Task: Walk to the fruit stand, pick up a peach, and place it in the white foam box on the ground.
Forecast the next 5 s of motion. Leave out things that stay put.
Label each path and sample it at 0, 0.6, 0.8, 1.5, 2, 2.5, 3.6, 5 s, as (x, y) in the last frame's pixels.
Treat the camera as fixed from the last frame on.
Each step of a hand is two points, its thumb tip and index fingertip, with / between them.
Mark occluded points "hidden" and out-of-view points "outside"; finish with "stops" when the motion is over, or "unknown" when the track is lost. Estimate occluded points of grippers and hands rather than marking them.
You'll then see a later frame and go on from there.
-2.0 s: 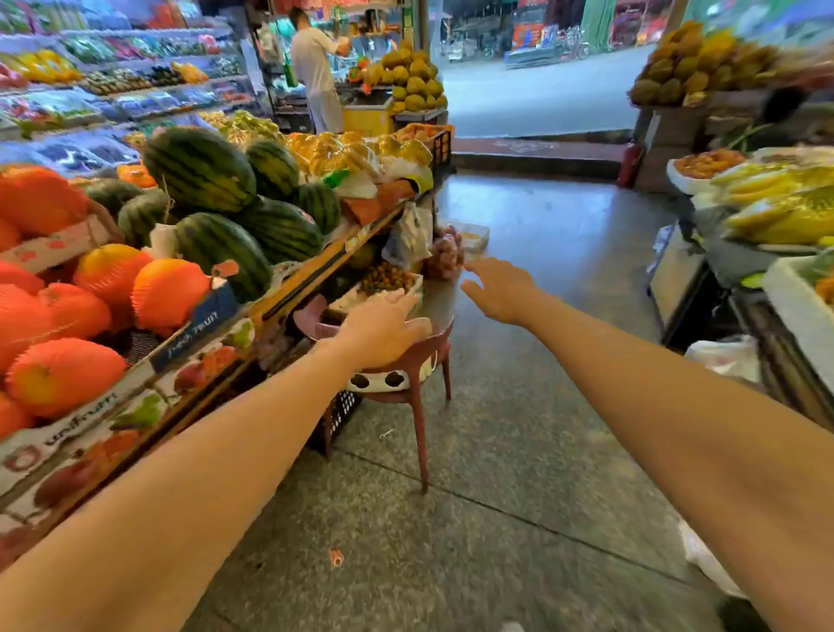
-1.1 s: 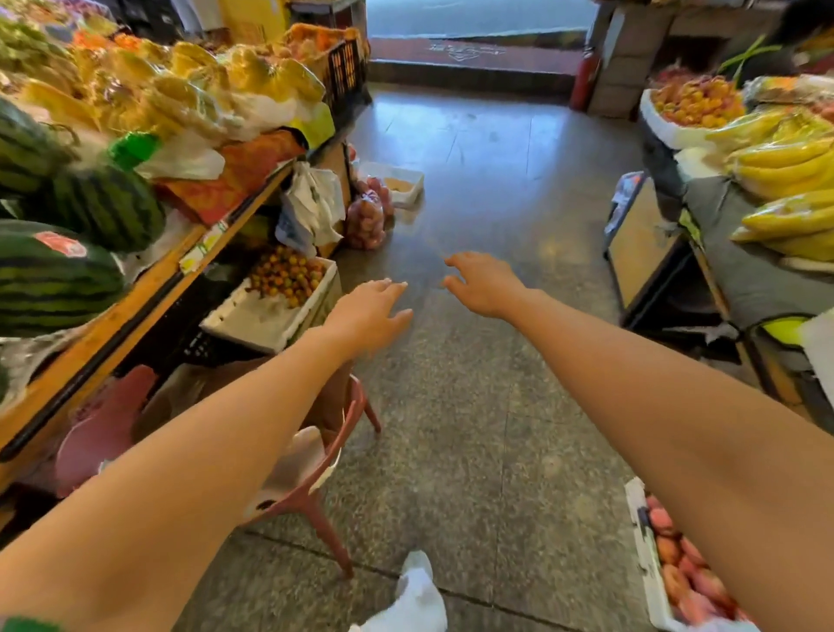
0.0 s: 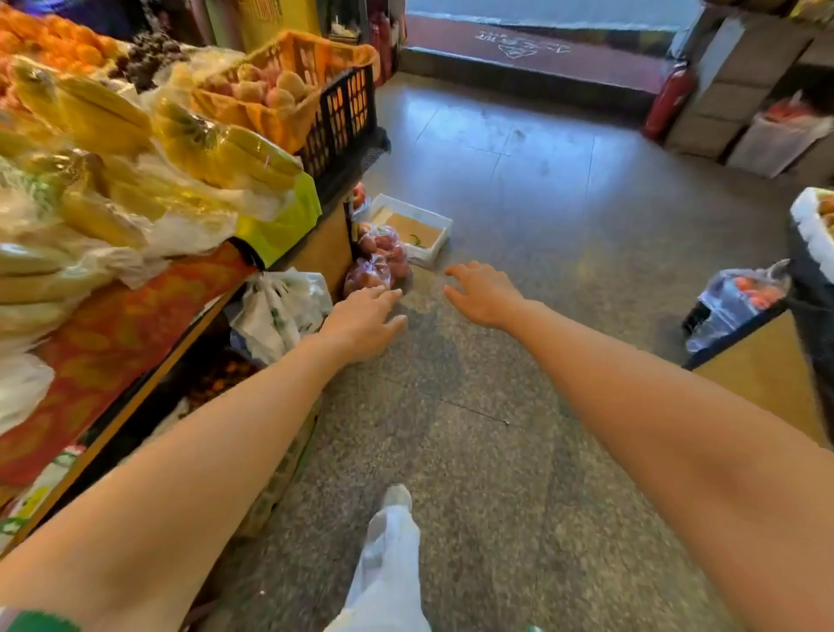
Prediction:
yellow-green peach: hidden (291, 86) (291, 86) (291, 86) (291, 86) (291, 86) (292, 85) (279, 59)
left hand: (405, 314)/(399, 288) (406, 148)/(405, 139) (414, 113)/(409, 104) (397, 39)/(391, 28) (377, 51)/(356, 42) (367, 64)/(348, 58) (307, 80)/(276, 79) (292, 57)/(269, 50)
right hand: (447, 285)/(449, 271) (434, 137)/(436, 133) (435, 106)/(435, 105) (409, 39)/(406, 39) (369, 41)/(359, 41) (353, 56)/(340, 56) (281, 78)/(258, 73) (297, 56)/(281, 59)

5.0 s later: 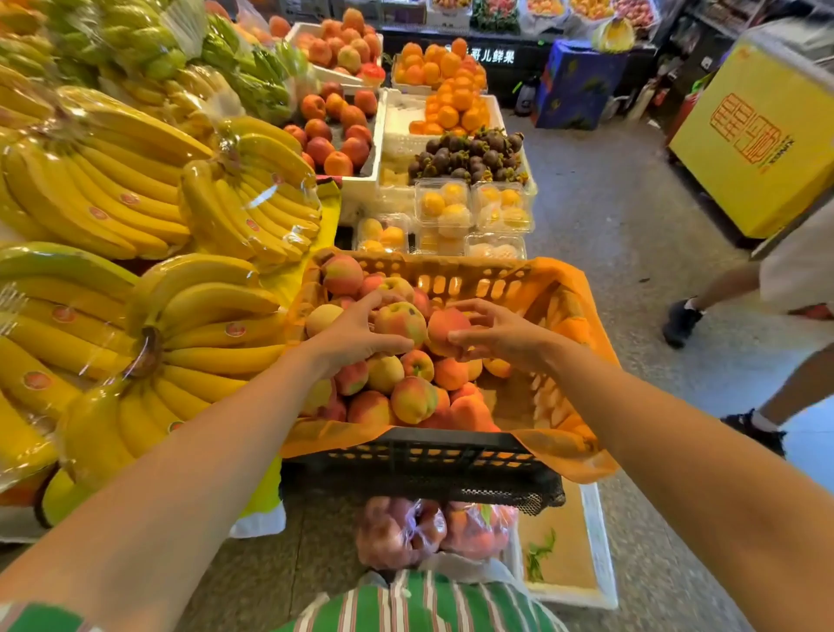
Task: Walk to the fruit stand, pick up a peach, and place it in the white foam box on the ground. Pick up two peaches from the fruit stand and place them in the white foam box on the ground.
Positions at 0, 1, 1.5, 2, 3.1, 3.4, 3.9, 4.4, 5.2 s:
yellow-green peach: (400, 324) (396, 328) (489, 336) (668, 391) (602, 547) (564, 549) (563, 551) stops
pink-red peach: (448, 331) (499, 368) stops
left hand: (418, 341)/(409, 299) (409, 346)/(408, 304) (493, 357)/(479, 318) (615, 441)/(587, 408) (571, 546)/(569, 531) (539, 541)/(534, 520) (545, 539)/(540, 529) (656, 506)/(664, 504) (584, 483)/(551, 430)
right hand: (446, 338)/(444, 311) (446, 361)/(439, 350) (485, 337)/(483, 317) (666, 393)/(668, 375) (605, 543)/(612, 537) (565, 549)/(572, 539) (570, 546)/(577, 541) (686, 509)/(677, 505) (611, 435)/(593, 405)

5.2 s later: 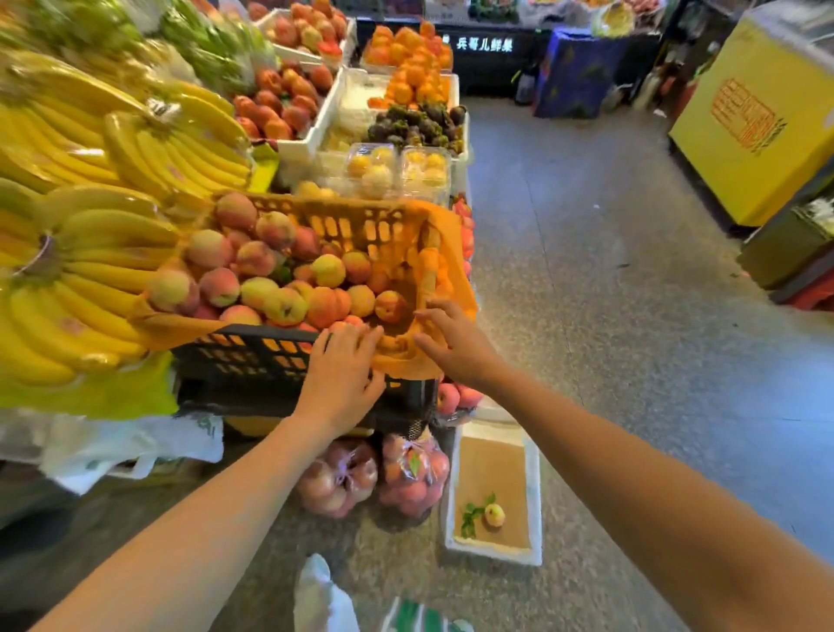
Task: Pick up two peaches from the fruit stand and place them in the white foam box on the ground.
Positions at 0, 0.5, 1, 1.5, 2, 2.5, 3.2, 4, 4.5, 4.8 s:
orange-red peach: (323, 306) (323, 306) (323, 306) (325, 281) (305, 256) (309, 265) (403, 278) (600, 534) (535, 514) (516, 512)
red and yellow peach: (275, 229) (275, 229) (275, 229) (275, 229) (275, 229) (280, 229) (367, 232) (553, 488) (509, 493) (491, 491)
left hand: (381, 370)/(374, 334) (319, 314)/(327, 312) (290, 302)/(297, 282) (300, 279)/(307, 268) (312, 254)/(320, 255) (286, 245)/(294, 212) (362, 260)/(389, 235) (560, 521)/(554, 477) (511, 509)/(509, 486) (492, 502)/(492, 484)
right hand: (415, 334)/(416, 315) (385, 283)/(388, 285) (314, 306)/(342, 291) (315, 300)/(337, 268) (296, 273)/(320, 246) (294, 275)/(325, 255) (380, 295)/(417, 268) (579, 540)/(613, 523) (525, 518)/(543, 507) (508, 514)/(522, 505)

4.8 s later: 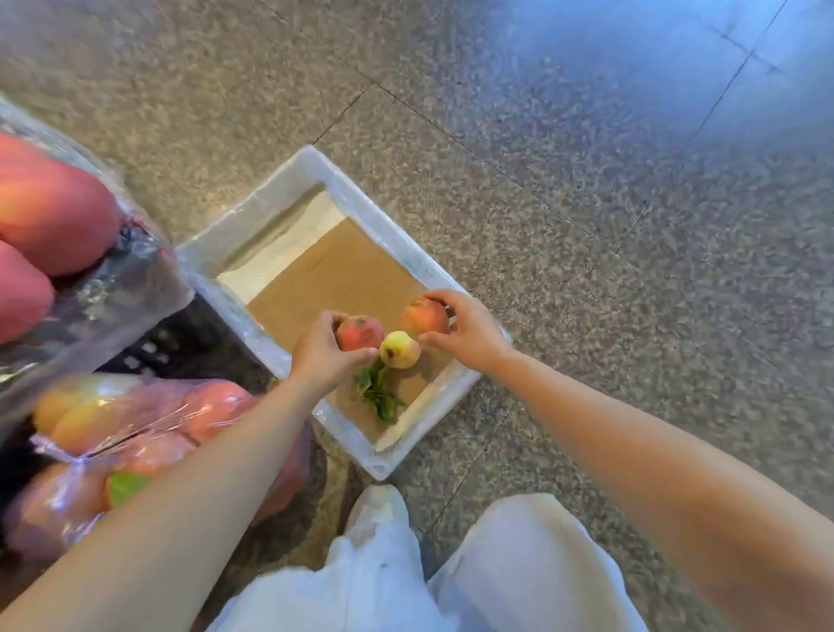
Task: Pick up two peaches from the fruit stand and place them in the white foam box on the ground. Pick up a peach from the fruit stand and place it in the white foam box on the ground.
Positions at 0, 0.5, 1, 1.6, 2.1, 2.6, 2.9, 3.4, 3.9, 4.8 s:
orange-red peach: (425, 318) (410, 315) stops
red and yellow peach: (360, 335) (360, 345) (362, 358) stops
left hand: (379, 349)/(352, 321) (370, 359)/(352, 331) (386, 388)/(388, 376) unknown
right hand: (418, 337)/(422, 298) (408, 326)/(412, 292) (439, 323)/(430, 313) unknown

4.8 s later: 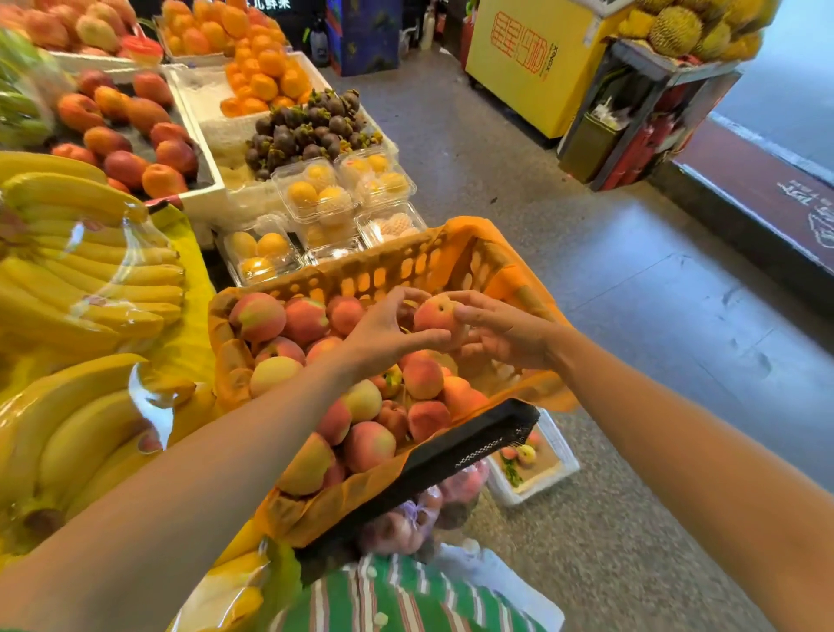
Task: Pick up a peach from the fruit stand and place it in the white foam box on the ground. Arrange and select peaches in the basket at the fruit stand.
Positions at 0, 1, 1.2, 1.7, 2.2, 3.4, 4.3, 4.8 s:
pink-red peach: (439, 319) (683, 398) (658, 420) (576, 449) (543, 461) stops
left hand: (451, 337)/(436, 306) (657, 405)/(650, 398) (625, 425)/(619, 417) (542, 455)/(538, 448) (509, 461)/(503, 448) (668, 410)/(664, 402) (454, 406)/(455, 398) (301, 399)/(273, 352)
right hand: (452, 309)/(436, 303) (705, 402)/(696, 387) (670, 422)/(668, 412) (575, 448)/(580, 446) (541, 463)/(546, 453) (667, 386)/(654, 380) (499, 351)/(491, 354) (353, 369)/(336, 331)

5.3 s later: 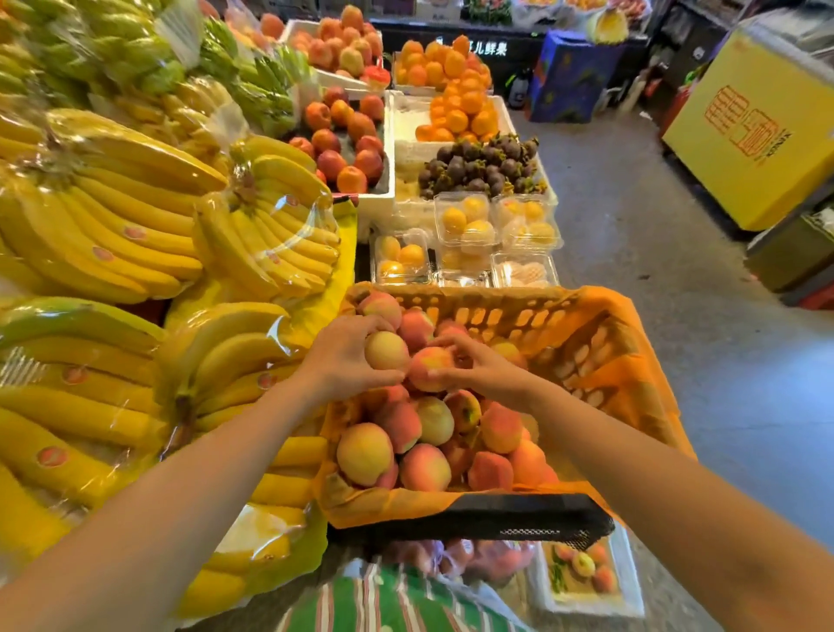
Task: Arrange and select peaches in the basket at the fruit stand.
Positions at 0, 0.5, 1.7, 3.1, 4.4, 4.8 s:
large yellow-pink peach: (386, 352) (472, 319) (495, 351) (456, 340) (507, 357) (558, 355)
mottled red peach: (431, 369) (531, 356) (548, 442) stops
small yellow peach: (485, 373) (485, 373) hidden (484, 368) (573, 429) (579, 421)
left hand: (412, 377)/(395, 335) (479, 301)/(480, 312) (505, 343)/(502, 350) (454, 362)/(469, 331) (521, 388)/(527, 355) (569, 349)/(581, 362)
right hand: (427, 371)/(426, 347) (545, 331)/(519, 341) (532, 408)/(528, 403) (494, 375)/(497, 355) (571, 426)/(564, 410) (605, 409)/(604, 376)

